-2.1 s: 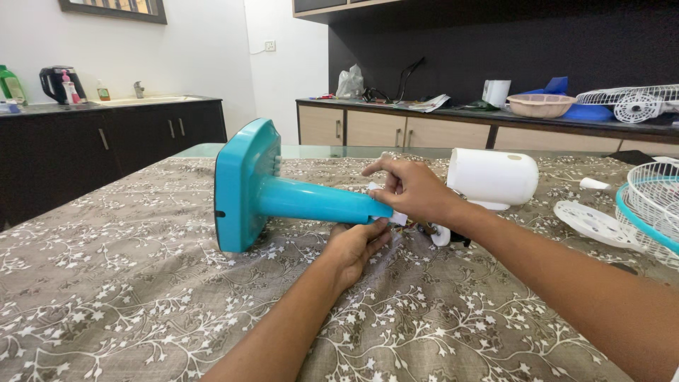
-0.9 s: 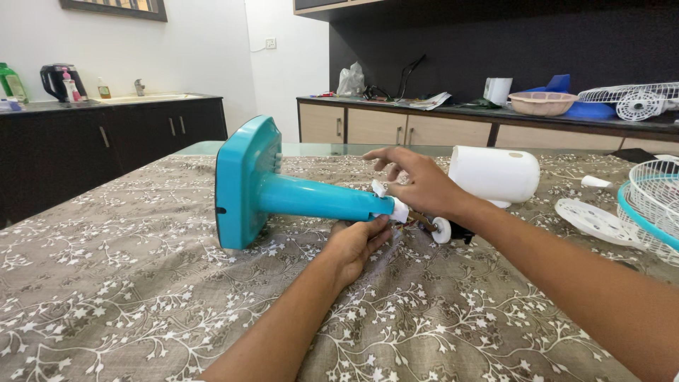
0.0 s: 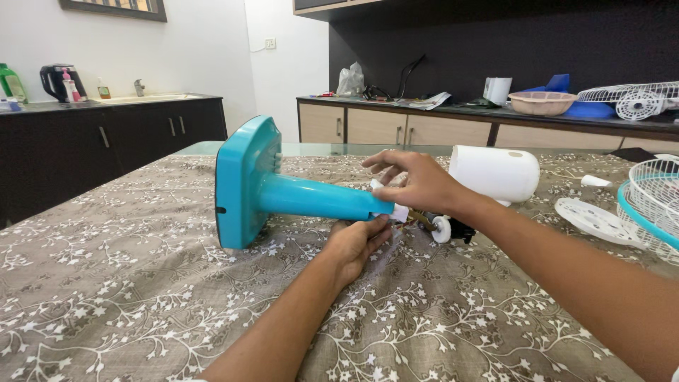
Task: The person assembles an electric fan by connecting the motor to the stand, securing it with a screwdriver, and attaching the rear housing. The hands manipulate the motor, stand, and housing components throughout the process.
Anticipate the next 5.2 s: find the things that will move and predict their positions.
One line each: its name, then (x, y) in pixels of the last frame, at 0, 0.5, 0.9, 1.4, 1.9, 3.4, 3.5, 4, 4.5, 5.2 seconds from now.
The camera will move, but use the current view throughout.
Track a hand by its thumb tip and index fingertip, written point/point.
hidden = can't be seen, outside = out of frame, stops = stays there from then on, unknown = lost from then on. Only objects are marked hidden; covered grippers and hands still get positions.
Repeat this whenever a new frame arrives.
left hand: (383, 218)/(378, 208) (383, 218)/(382, 213) (382, 217)/(382, 213) (383, 218)/(381, 214) (374, 214)/(369, 222) (422, 234)/(423, 222) (416, 228)/(416, 219) (413, 223)/(423, 227) (414, 220)/(415, 211) (398, 206)/(401, 193)
right hand: (381, 195)/(366, 165) (384, 188)/(368, 172) (377, 190)/(369, 180) (471, 191)/(470, 175) (595, 260)/(569, 248) (424, 240)/(423, 243) (423, 233)/(420, 234) (416, 218)/(405, 207) (416, 230)/(418, 219) (421, 217)/(414, 208)

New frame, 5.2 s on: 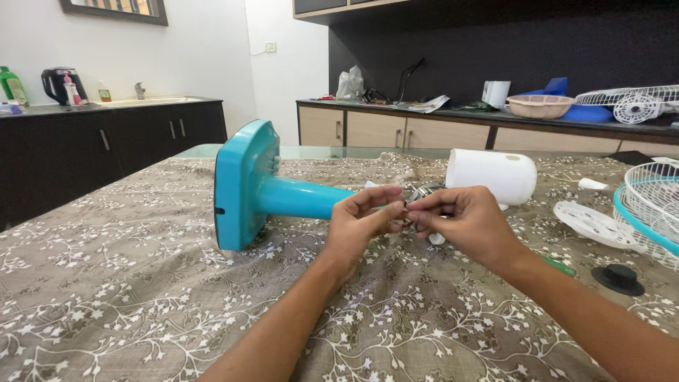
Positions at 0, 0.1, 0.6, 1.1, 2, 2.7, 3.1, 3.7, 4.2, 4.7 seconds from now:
small metal bolt: (406, 209) (405, 208) (404, 211) (406, 207) (403, 214) (407, 212) (404, 211) (423, 204) (421, 203) (393, 191)
left hand: (395, 206)/(398, 193) (401, 218)/(406, 198) (391, 195)/(396, 215) (397, 201)/(401, 218) (396, 204)/(396, 230) (397, 207)/(400, 202) (393, 202)/(395, 209) (394, 242)/(396, 248) (359, 225)/(361, 222) (365, 225)/(368, 216)
right hand: (417, 217)/(410, 208) (421, 213)/(415, 206) (418, 218)/(412, 210) (421, 213)/(414, 204) (419, 220)/(412, 216) (423, 211)/(408, 210) (418, 218)/(411, 207) (434, 207)/(430, 197) (431, 205)/(428, 193) (402, 187)/(396, 175)

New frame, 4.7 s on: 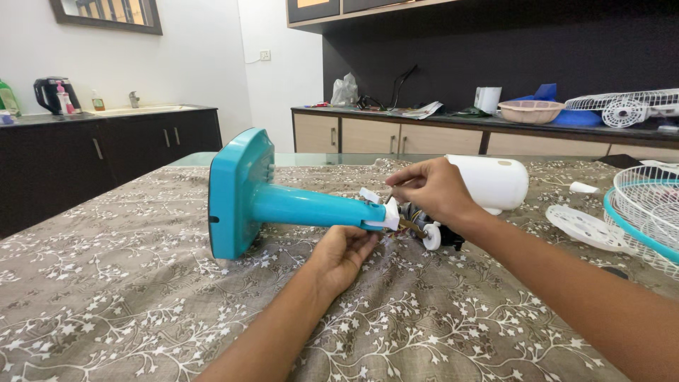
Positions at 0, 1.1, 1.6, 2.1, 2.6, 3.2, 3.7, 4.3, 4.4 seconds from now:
green screwdriver: (543, 270) (543, 270) (543, 270) (538, 268) (537, 268) (494, 170) (407, 168) (395, 168) (394, 167)
right hand: (397, 193)/(391, 182) (383, 206)/(376, 199) (391, 213)/(375, 201) (430, 183)/(421, 173) (521, 264)/(535, 260) (481, 170)/(487, 166) (405, 166)/(398, 163) (390, 168)/(386, 145) (389, 168)/(385, 142)

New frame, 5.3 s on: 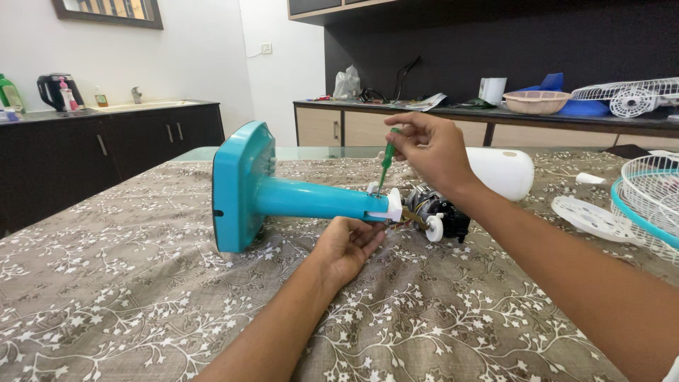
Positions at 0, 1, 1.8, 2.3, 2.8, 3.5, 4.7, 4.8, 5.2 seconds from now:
right hand: (386, 138)/(385, 124) (394, 143)/(392, 127) (391, 138)/(390, 131) (379, 145)/(376, 134) (376, 146)/(386, 142) (383, 147)/(393, 139) (377, 150)/(379, 132) (375, 149)/(380, 138) (391, 149)/(386, 130)

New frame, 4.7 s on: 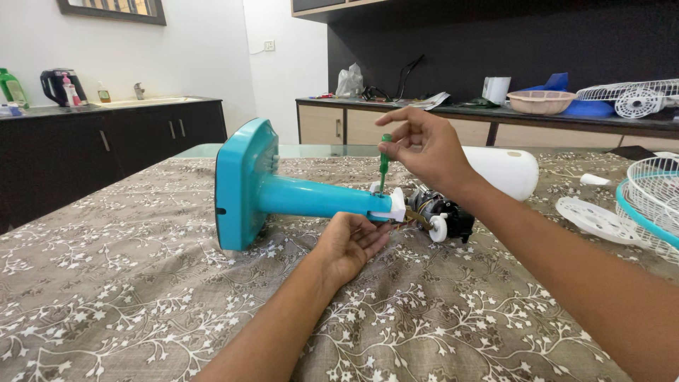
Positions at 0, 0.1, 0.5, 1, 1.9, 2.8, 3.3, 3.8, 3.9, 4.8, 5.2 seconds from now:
green screwdriver: (384, 161) (385, 162) (387, 159) (393, 162) (399, 161) (398, 159) (394, 159) (389, 159) (389, 160) (387, 159) (384, 163)
left hand: (368, 224)/(370, 220) (369, 225)/(371, 219) (368, 225)/(370, 221) (368, 225)/(370, 220) (368, 223)/(370, 219) (367, 221)/(368, 219) (367, 222)/(368, 219) (366, 221)/(367, 219) (366, 221)/(367, 219) (355, 194)/(372, 212) (355, 193)/(375, 209)
right hand: (379, 149)/(382, 132) (377, 149)/(382, 138) (394, 149)/(389, 129) (396, 143)/(395, 130) (402, 145)/(402, 133) (399, 143)/(403, 130) (394, 144)/(397, 132) (392, 148)/(383, 130) (390, 148)/(382, 130) (388, 145)/(377, 133) (384, 149)/(379, 138)

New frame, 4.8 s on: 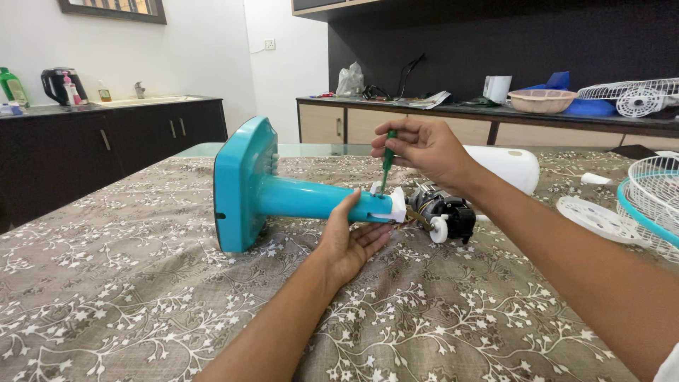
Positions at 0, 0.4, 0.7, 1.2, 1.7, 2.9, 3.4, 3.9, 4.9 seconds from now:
green screwdriver: (387, 159) (384, 163) (388, 164) (391, 164) (386, 163) (393, 164) (394, 164) (395, 164) (407, 153)
right hand: (388, 145)/(377, 133) (384, 149)/(378, 138) (387, 145)/(388, 135) (386, 146)/(396, 137) (388, 149)/(375, 136) (391, 148)/(396, 137) (397, 153)/(382, 138) (396, 151)/(391, 143) (408, 133)/(408, 121)

